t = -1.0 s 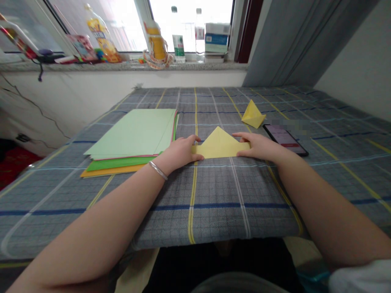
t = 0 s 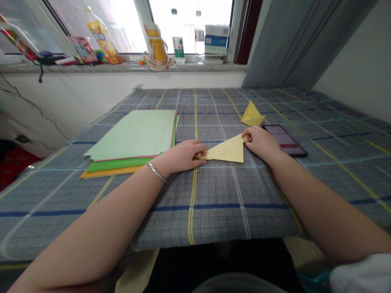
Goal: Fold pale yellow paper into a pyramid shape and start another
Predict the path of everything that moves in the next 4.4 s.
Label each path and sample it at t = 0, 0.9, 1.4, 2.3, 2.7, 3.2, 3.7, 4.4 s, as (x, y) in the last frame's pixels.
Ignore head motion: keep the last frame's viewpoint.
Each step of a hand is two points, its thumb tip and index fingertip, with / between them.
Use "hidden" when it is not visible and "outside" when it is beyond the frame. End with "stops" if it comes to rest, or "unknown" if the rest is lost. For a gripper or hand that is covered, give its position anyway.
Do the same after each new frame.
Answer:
pale yellow folded paper: (229, 151) (228, 149) (225, 148) (226, 144) (226, 143) (226, 143) (230, 141) (221, 147)
right hand: (249, 140)/(244, 139) (240, 139)/(240, 137) (227, 153)/(228, 153) (213, 156)/(219, 160) (213, 155)/(218, 160) (215, 157)/(218, 160) (214, 160)/(208, 162) (228, 158)/(222, 165)

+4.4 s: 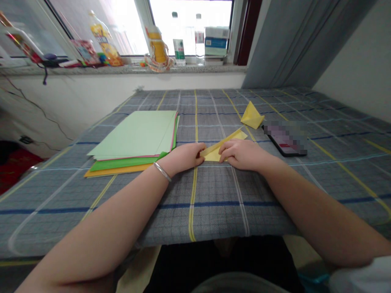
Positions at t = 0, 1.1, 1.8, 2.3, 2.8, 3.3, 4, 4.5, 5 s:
pale yellow folded paper: (221, 146) (228, 141) (231, 139) (226, 145) (230, 140) (221, 133) (210, 136) (199, 138) (195, 140)
left hand: (203, 158)/(204, 156) (196, 161)/(202, 164) (206, 162)/(210, 158) (213, 165)/(212, 151) (215, 159)/(211, 160) (206, 149)/(210, 140) (209, 145)/(213, 150) (208, 156)/(218, 152) (210, 156)/(222, 153)
right hand: (227, 157)/(222, 164) (217, 161)/(211, 159) (218, 160)/(215, 159) (219, 158)/(218, 151) (221, 155)/(224, 158) (218, 156)/(221, 158) (219, 155)/(216, 145) (220, 158)/(212, 144) (221, 154)/(219, 151)

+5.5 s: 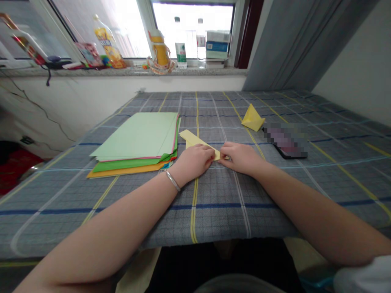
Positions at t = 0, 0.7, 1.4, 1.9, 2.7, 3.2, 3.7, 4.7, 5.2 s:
right hand: (220, 160)/(223, 160) (219, 156)/(224, 158) (220, 155)/(224, 157) (220, 154)/(225, 157) (221, 155)/(226, 155) (221, 157)/(224, 154) stops

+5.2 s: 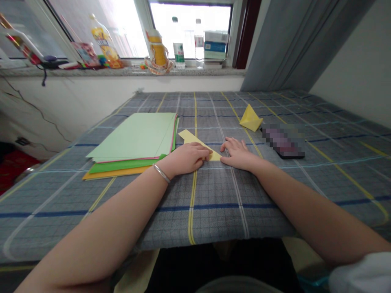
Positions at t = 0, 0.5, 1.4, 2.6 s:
pale yellow folded paper: (197, 141) (197, 141) (195, 141) (202, 147)
left hand: (201, 160)/(208, 162) (203, 162)/(208, 163) (206, 163)/(215, 162) (203, 151)/(195, 131)
right hand: (222, 159)/(222, 152) (223, 159)/(221, 152) (223, 158)/(221, 152) (214, 159)/(219, 157)

